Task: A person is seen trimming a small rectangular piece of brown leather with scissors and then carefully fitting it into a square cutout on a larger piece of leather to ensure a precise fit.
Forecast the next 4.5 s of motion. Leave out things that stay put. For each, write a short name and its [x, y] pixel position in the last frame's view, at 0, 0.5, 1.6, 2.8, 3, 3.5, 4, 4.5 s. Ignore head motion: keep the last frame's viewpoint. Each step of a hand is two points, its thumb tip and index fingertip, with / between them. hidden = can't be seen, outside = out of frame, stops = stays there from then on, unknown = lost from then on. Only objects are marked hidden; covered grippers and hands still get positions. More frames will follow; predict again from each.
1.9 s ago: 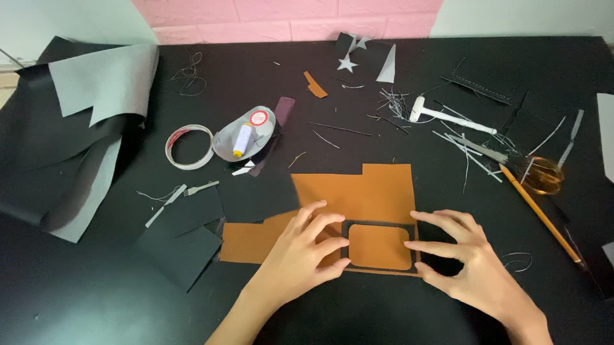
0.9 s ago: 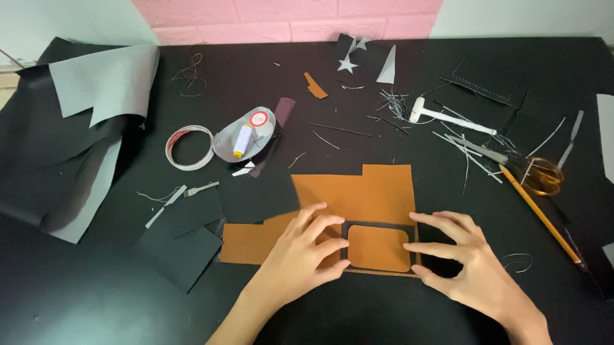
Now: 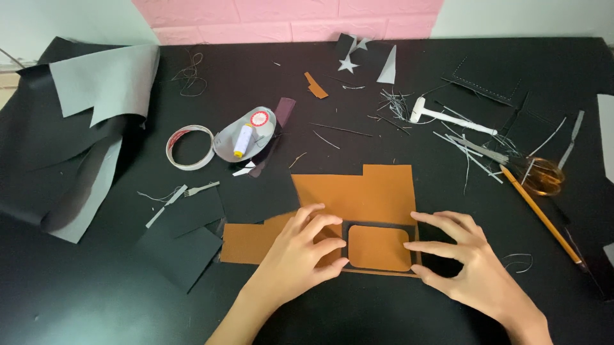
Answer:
left hand: [346, 258]/[339, 250] [345, 260]/[339, 248] [348, 261]/[341, 250] [348, 266]/[343, 229] stops
right hand: [414, 271]/[403, 251] [414, 271]/[403, 250] [435, 247]/[414, 233] [420, 274]/[413, 226] stops

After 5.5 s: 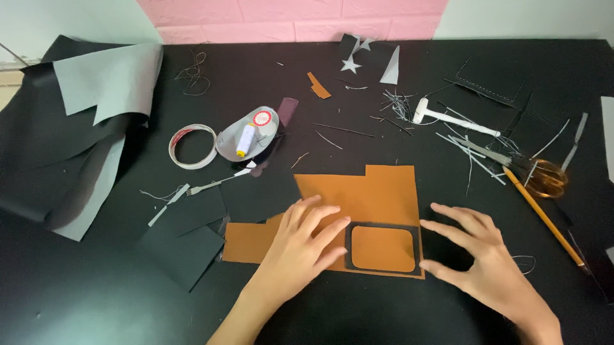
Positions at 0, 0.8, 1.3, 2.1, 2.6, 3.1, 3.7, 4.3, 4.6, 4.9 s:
notched black leather piece: [261, 196] [261, 196] [261, 196] [261, 196] [261, 196] [261, 196] [261, 196] [242, 179] [258, 233] [263, 235]
small white tape scrap: [246, 170] [246, 170] [246, 170] [246, 170] [246, 170] [246, 170] [246, 170] [210, 163] [251, 197] [253, 202]
left hand: [343, 246]/[346, 222] [279, 298]/[275, 294] outside/[295, 315] outside/[330, 304] [140, 265]/[152, 251] [145, 240]/[153, 215] [244, 193]/[214, 187] [197, 190]/[183, 196] [229, 212]/[235, 203] [236, 214]/[240, 209]
right hand: [425, 267]/[421, 224] [512, 251]/[498, 256] [467, 340]/[465, 332] outside/[441, 309] [451, 300]/[445, 290] [460, 268]/[453, 264] [465, 236]/[454, 235] [463, 248]/[455, 244] [428, 254]/[425, 235] [397, 255]/[401, 220]

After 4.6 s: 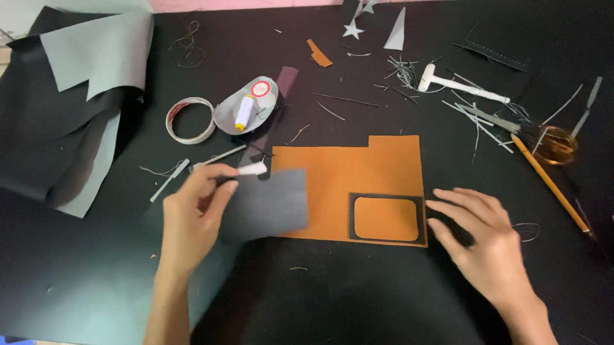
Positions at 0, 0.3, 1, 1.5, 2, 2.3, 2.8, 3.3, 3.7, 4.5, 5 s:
small rounded brown leather piece: [386, 218] [385, 219] [381, 216] [357, 213] [360, 227] [348, 217] [347, 221] [343, 274] [348, 245] [334, 229] [334, 230]
plain black leather rectangle: [386, 218] [386, 218] [381, 214] [357, 212] [359, 228] [348, 218] [346, 221] [342, 275] [347, 247] [335, 232] [335, 232]
notched black leather piece: [261, 204] [266, 207] [337, 190] [357, 195] [364, 216] [352, 207] [350, 212] [356, 265] [355, 234] [342, 222] [342, 223]
large brown leather sheet: [342, 190] [342, 190] [342, 190] [342, 190] [342, 190] [342, 190] [342, 190] [328, 181] [382, 126] [394, 126] [394, 126]
small white tape scrap: [252, 169] [255, 174] [328, 162] [348, 173] [388, 164] [429, 138] [402, 142] [352, 147] [408, 82] [262, 128] [261, 126]
left hand: [231, 184]/[236, 175] [237, 187]/[242, 181] [305, 173]/[308, 161] [348, 211]/[344, 182] [348, 222]/[347, 198] [333, 211]/[334, 181] [333, 216]/[333, 198] [337, 260]/[326, 242] [337, 235]/[341, 213] [317, 220]/[323, 195] [318, 220]/[323, 195]
right hand: [433, 223]/[431, 203] [401, 224]/[405, 190] [395, 225]/[405, 195] [368, 217]/[381, 178] [390, 160]/[385, 158] [437, 139]/[440, 137] [405, 154]/[404, 139] [368, 235]/[354, 151] [394, 169]/[415, 79] [271, 120]/[264, 124] [252, 118]/[247, 112]

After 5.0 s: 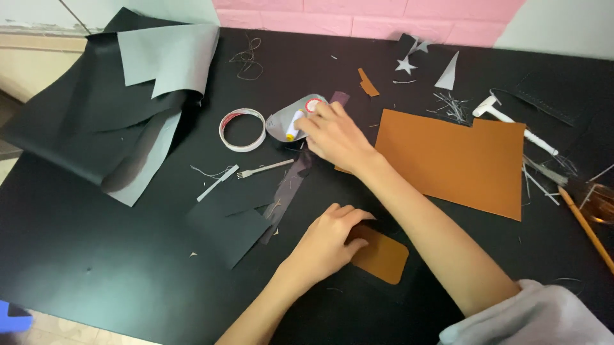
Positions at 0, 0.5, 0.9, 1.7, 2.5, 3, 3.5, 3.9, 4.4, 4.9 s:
small rounded brown leather piece: [378, 254] [390, 238] [406, 238] [451, 208] [411, 235] [406, 233] stops
plain black leather rectangle: [378, 257] [388, 242] [406, 241] [295, 172] [408, 226] [406, 227] stops
notched black leather piece: [386, 248] [390, 242] [404, 231] [340, 187] stops
left hand: [363, 242]/[370, 218] [373, 236]/[371, 223] [393, 242]/[384, 211] [290, 172]/[299, 153] [394, 234]/[395, 211] [380, 232]/[388, 216] [380, 222]/[382, 222] [375, 219]/[378, 218] [376, 223]/[367, 234] [377, 223]/[368, 234]
right hand: [305, 134]/[303, 129] [379, 175]/[387, 124] [411, 242]/[416, 208] [457, 214]/[463, 200] [420, 241]/[440, 206] [422, 236]/[422, 228] [433, 229]/[431, 236] [435, 229]/[447, 247] [432, 230]/[446, 249] [434, 229]/[440, 245]

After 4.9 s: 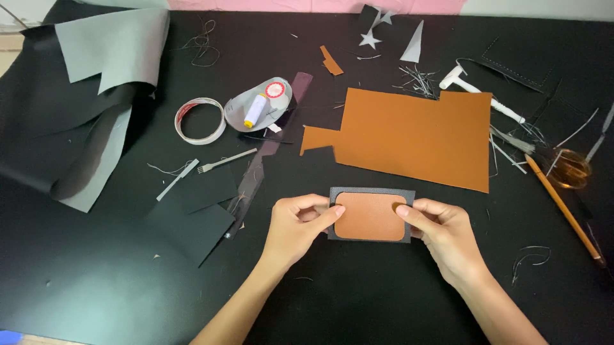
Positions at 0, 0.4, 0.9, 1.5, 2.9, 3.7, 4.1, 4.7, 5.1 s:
left hand: [340, 209]/[331, 221] [341, 209]/[331, 221] [340, 209]/[329, 221] [340, 218]/[338, 214] [340, 216]/[338, 216] [339, 215]/[336, 218] [340, 217]/[335, 220] [356, 226]/[359, 216] [358, 224]/[359, 219]
right hand: [399, 210]/[406, 226] [399, 210]/[422, 232] [400, 213]/[400, 223] [398, 214]/[399, 225] [402, 214]/[400, 224] [403, 216]/[398, 221] [404, 216]/[397, 217] [385, 225]/[377, 221] [387, 224]/[382, 228]

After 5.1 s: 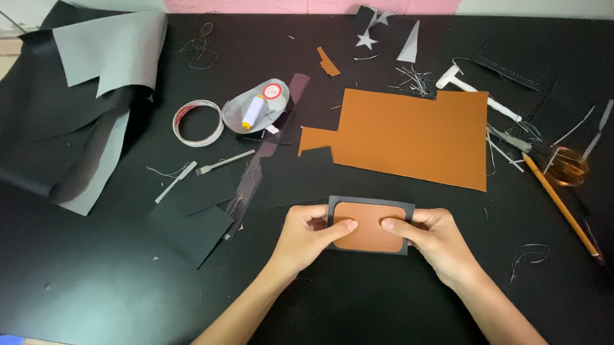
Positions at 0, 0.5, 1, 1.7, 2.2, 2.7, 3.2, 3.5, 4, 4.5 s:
small rounded brown leather piece: [369, 226] [369, 226] [363, 220] [365, 220] [364, 220] [363, 220] [370, 210] [370, 210] [368, 212] [369, 216]
plain black leather rectangle: [370, 225] [370, 225] [363, 219] [365, 219] [364, 219] [363, 218] [370, 208] [371, 208] [369, 210] [370, 215]
left hand: [355, 224]/[356, 219] [353, 223]/[351, 226] [354, 216]/[347, 221] [347, 220]/[343, 218] [358, 216]/[344, 228] [356, 215]/[341, 230] [343, 215]/[341, 206] [338, 214]/[337, 209] stops
right hand: [385, 223]/[379, 228] [386, 224]/[380, 227] [413, 196]/[395, 215] [397, 216]/[394, 225] [398, 217]/[394, 223] [398, 214]/[391, 217] [401, 214]/[398, 216] [402, 213]/[399, 215] [405, 214]/[400, 212] [406, 214]/[402, 217]

